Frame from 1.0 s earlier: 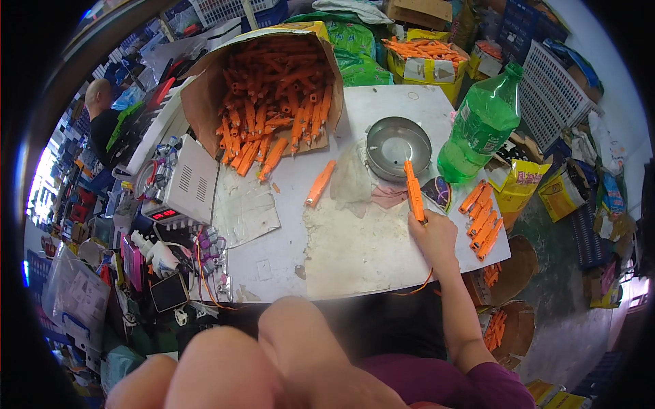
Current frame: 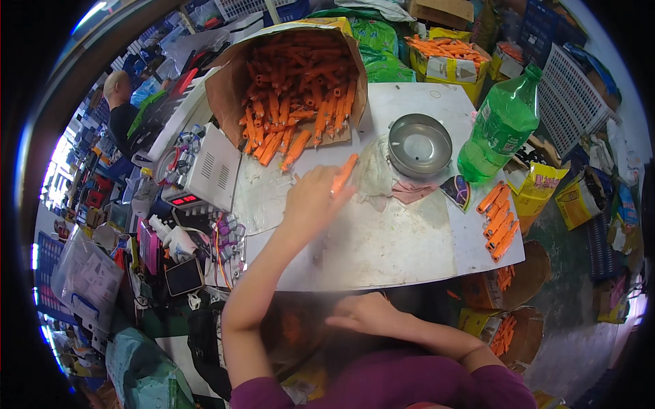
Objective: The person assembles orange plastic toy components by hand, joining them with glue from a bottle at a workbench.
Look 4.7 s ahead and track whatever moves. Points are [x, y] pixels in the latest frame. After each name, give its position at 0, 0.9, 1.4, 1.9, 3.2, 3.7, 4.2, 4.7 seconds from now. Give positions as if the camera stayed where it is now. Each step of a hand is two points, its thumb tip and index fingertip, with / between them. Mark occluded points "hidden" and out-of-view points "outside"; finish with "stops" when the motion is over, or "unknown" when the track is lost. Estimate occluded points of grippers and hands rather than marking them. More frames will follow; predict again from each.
orange plastic tube component: [344, 175] [375, 220] [385, 216] [432, 189] hidden hidden hidden hidden
orange plastic tube component: [296, 149] [296, 149] [296, 149] [296, 149] [396, 223] [394, 215] [393, 202] [396, 201]
yellow connector with wire: hidden [397, 261] [403, 257] [439, 221] [441, 258] [416, 258] [414, 243] [430, 234]
left hand: [352, 190]/[339, 178] [385, 232]/[377, 208] [387, 229]/[377, 204] [366, 238]/[361, 218] [374, 208]/[392, 223] [379, 200]/[394, 218] [404, 214]/[393, 187] [407, 216]/[399, 190]
right hand: [331, 324]/[344, 316] [384, 252]/[387, 250] [391, 246]/[401, 244] [429, 214]/[438, 222] [424, 265]/[437, 258] [398, 252]/[413, 249] [402, 234]/[412, 233] [402, 232]/[410, 234]

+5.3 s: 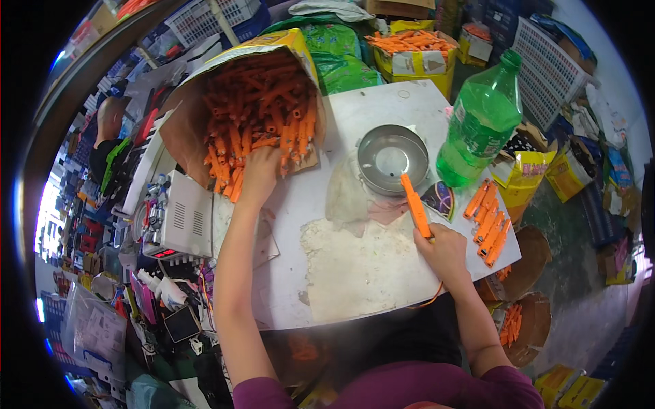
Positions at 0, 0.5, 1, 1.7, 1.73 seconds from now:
orange plastic tube component: [416, 206] [411, 209] [558, 276] hidden hidden
orange plastic tube component: hidden [257, 186] [363, 286] [392, 232] [398, 223]
yellow connector with wire: [429, 237] [423, 241] [520, 291] [412, 269] [417, 258]
left hand: [272, 166]/[280, 152] [246, 175]/[252, 169] [369, 294]/[361, 260] [383, 253]/[345, 210] [365, 239]/[331, 199]
right hand: [416, 233]/[428, 236] [411, 237]/[422, 239] [546, 285]/[531, 280] [398, 261]/[407, 261] [400, 255]/[410, 255]

